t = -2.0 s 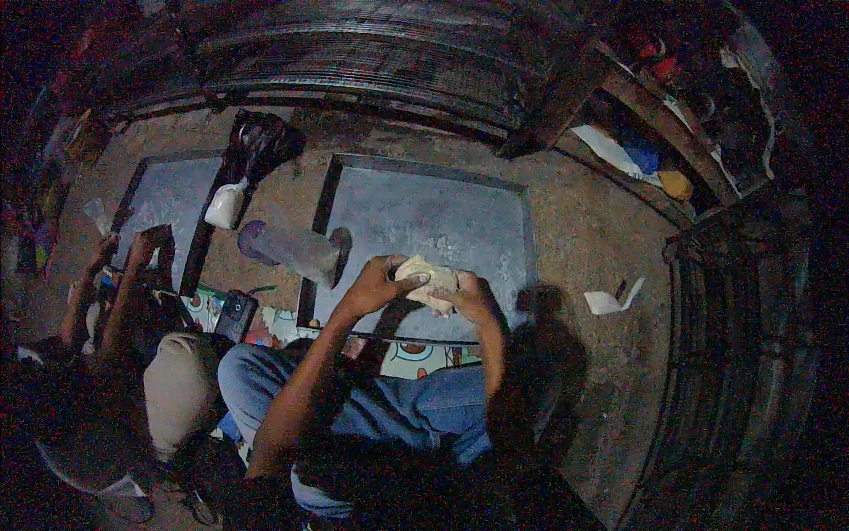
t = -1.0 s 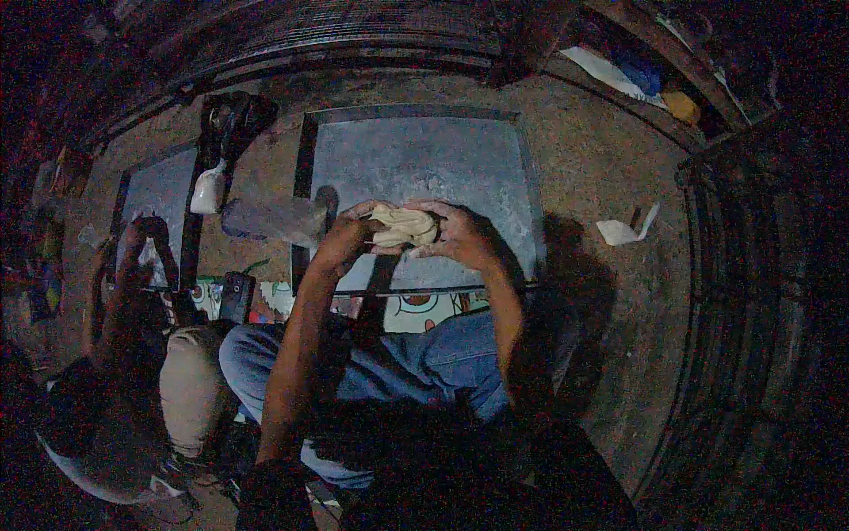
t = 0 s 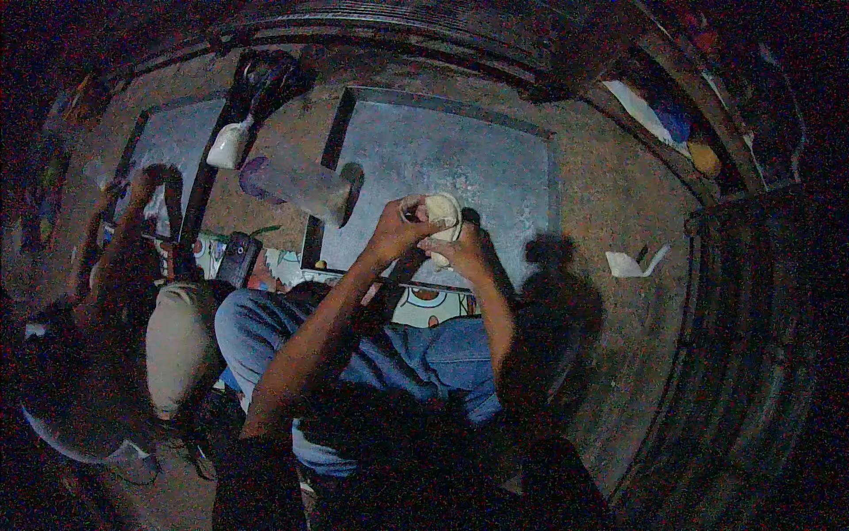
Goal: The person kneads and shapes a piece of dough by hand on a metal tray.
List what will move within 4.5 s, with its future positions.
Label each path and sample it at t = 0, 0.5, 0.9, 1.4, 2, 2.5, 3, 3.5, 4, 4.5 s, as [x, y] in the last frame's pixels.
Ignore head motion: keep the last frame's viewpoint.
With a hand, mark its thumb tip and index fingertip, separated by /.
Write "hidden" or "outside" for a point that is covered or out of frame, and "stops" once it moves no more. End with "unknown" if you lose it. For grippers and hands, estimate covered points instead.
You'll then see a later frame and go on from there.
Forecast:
pale lump of dough: [442, 223] [409, 216] [376, 213] [361, 227] [385, 214] [410, 224] [419, 221] [402, 237] [408, 223] [393, 197]
left hand: [443, 227]/[436, 209] [424, 208]/[418, 208] [376, 168]/[379, 181] [344, 152]/[348, 174] [357, 149]/[397, 151] [408, 192]/[392, 206] [402, 181]/[399, 197] [401, 178]/[413, 190] [407, 196]/[401, 207] [382, 164]/[382, 196]
right hand: [423, 249]/[431, 225] [403, 245]/[416, 220] [369, 241]/[376, 225] [367, 264]/[368, 243] [385, 250]/[387, 229] [412, 212]/[412, 219] [449, 199]/[413, 208] [400, 218]/[407, 211] [418, 213]/[421, 216] [396, 225]/[422, 196]

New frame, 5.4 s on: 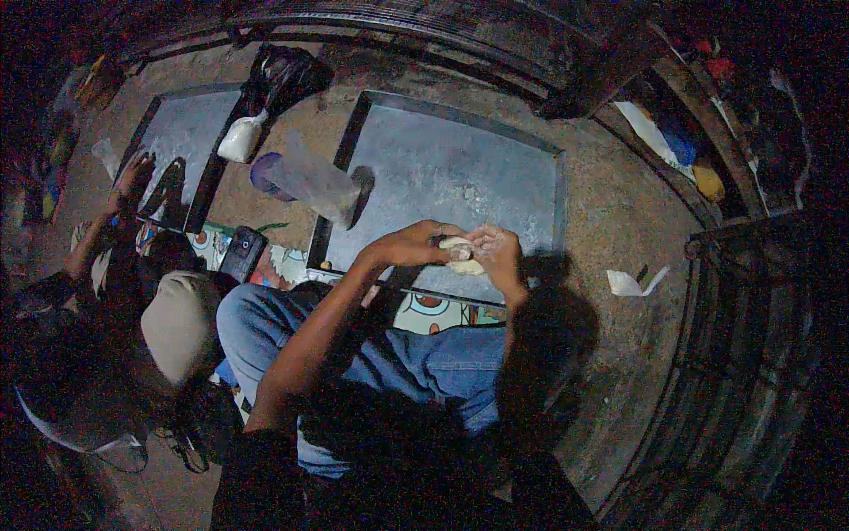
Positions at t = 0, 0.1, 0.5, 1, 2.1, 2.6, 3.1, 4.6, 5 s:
pale lump of dough: [459, 255] [458, 252] [452, 239] [459, 247] [446, 234] [460, 231] [449, 215] stops
left hand: [462, 260]/[468, 243] [458, 266]/[465, 250] [457, 240]/[452, 238] [459, 246]/[458, 248] [449, 215]/[444, 228] [462, 229]/[463, 214] [452, 219]/[451, 199] [455, 224]/[446, 188] [452, 215]/[440, 176]
right hand: [466, 248]/[469, 239] [470, 240]/[474, 233] [479, 224]/[475, 234] [478, 225]/[471, 244] [442, 243]/[447, 245] [471, 224]/[472, 228] [440, 255]/[452, 235] [436, 260]/[447, 232] [438, 257]/[440, 247]

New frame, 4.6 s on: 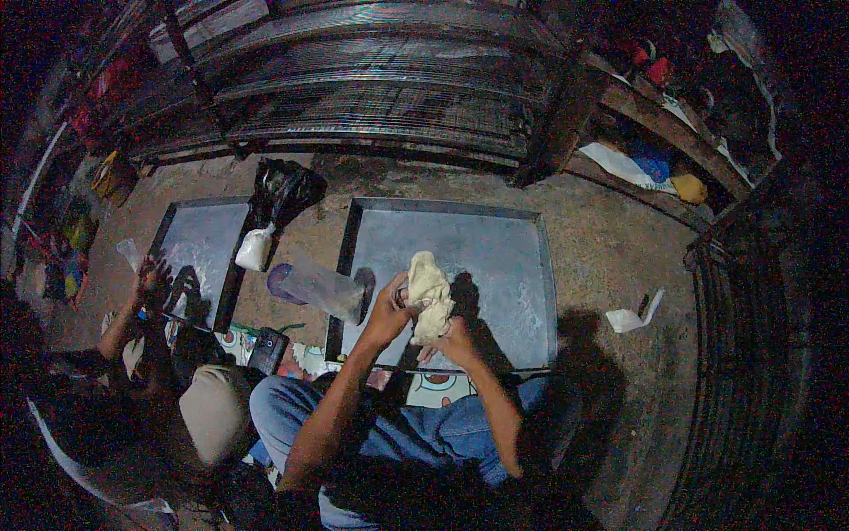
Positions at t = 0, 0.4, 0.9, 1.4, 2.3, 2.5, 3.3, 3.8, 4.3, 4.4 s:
pale lump of dough: [428, 296] [425, 297] [432, 310] [428, 310] [448, 290] [449, 314] [465, 316] [457, 315] [452, 299] [454, 300]
left hand: [433, 304]/[423, 272] [428, 297]/[414, 263] [433, 298]/[430, 287] [426, 291]/[426, 287] [421, 289]/[424, 285] [421, 320]/[415, 314] [434, 327]/[429, 317] [449, 317]/[445, 311] [448, 310]/[447, 299] [451, 311]/[452, 300]
right hand: [424, 337]/[430, 310] [424, 334]/[426, 325] [439, 313]/[442, 307] [430, 327]/[435, 317] [470, 307]/[478, 291] [475, 319]/[484, 304] [477, 319]/[489, 312] [459, 331]/[463, 306] [470, 309]/[471, 285] [474, 303]/[475, 283]

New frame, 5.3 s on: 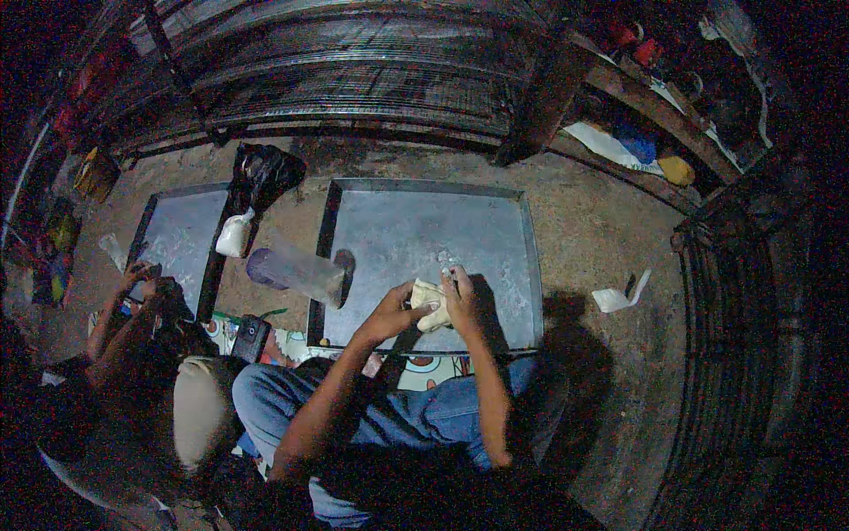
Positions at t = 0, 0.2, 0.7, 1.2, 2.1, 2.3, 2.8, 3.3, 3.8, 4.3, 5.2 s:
pale lump of dough: [430, 304] [426, 298] [412, 297] [413, 295] [394, 292] [408, 304] [446, 281] [437, 278] [413, 300] [414, 312] [415, 300]
left hand: [434, 311]/[435, 291] [419, 302]/[428, 286] [409, 308]/[414, 279] [437, 300]/[430, 283] [382, 261]/[390, 262] [408, 279]/[412, 243] [384, 264]/[417, 244] [421, 279]/[425, 267] [395, 265]/[416, 277] [408, 269]/[427, 284] [409, 282]/[410, 274]
right hand: [444, 278]/[448, 280] [443, 300]/[440, 281] [415, 323]/[424, 277] [407, 316]/[417, 287] [410, 322]/[422, 279] [406, 323]/[413, 291] [440, 300]/[442, 272] [442, 293]/[446, 262] [425, 304]/[434, 277] [427, 303]/[427, 295] [423, 305]/[430, 285]

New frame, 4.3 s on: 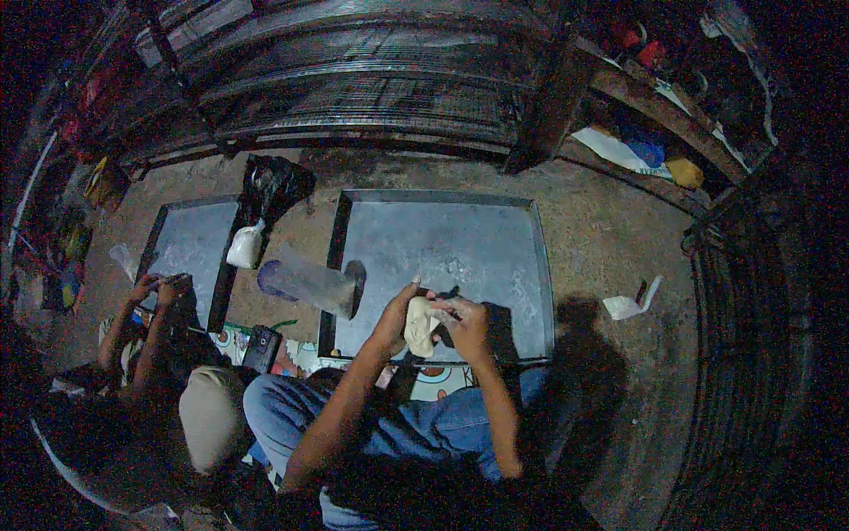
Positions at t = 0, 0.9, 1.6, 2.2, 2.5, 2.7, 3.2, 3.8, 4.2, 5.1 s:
pale lump of dough: [421, 324] [422, 312] [433, 309] [428, 308] [429, 300] [433, 295] [424, 300] [459, 313] [476, 309] [451, 305]
left hand: [414, 281]/[433, 295] [415, 294]/[416, 285] [430, 307]/[426, 294] [416, 304]/[414, 288] [408, 291]/[409, 278] [405, 275]/[413, 274] [395, 278]/[418, 281] [455, 325]/[447, 290] [454, 328]/[446, 303] [426, 319]/[417, 310]
right hand: [434, 315]/[433, 307] [429, 317]/[436, 296] [463, 303]/[459, 286] [448, 308]/[448, 298] [463, 295]/[469, 275] [457, 300]/[465, 279] [427, 317]/[441, 286] [474, 291]/[458, 291] [464, 300]/[467, 296] [440, 321]/[451, 293]

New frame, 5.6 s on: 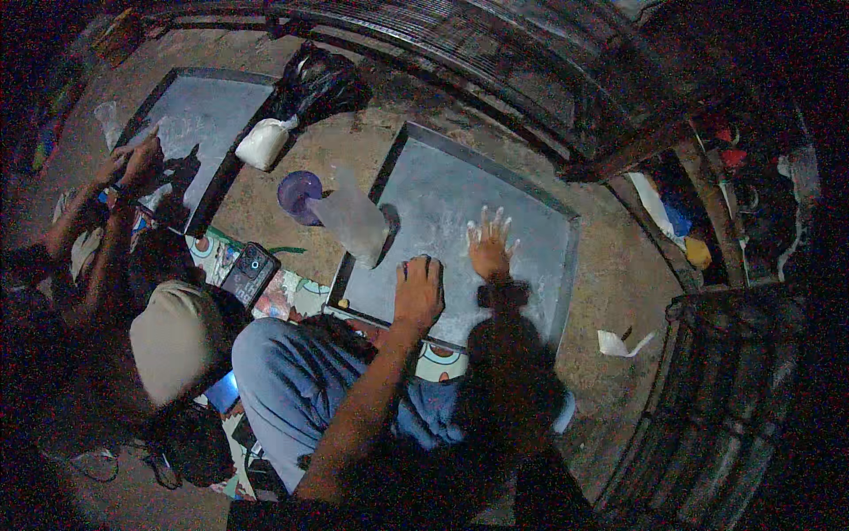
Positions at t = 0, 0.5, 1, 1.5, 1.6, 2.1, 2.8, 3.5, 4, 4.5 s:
pale lump of dough: [486, 242] [480, 244] [480, 287] [491, 291] [488, 286] [452, 280] [473, 268] [447, 287] [463, 300] [462, 290]
left hand: [436, 281]/[435, 265] [436, 280]/[436, 261] [435, 278]/[433, 257] [452, 277]/[449, 264] [451, 272]/[445, 260] [462, 261]/[458, 262] [460, 248]/[479, 251] [469, 256]/[459, 273] [454, 235]/[479, 284] [471, 244]/[490, 244]
right hand: [469, 229]/[488, 208] [464, 243]/[482, 220] [462, 293]/[472, 276] [495, 290]/[497, 281] [496, 285]/[496, 277] [494, 273]/[492, 265] [456, 298]/[465, 268] [430, 333]/[433, 313] [453, 337]/[437, 300] [434, 313]/[438, 290]

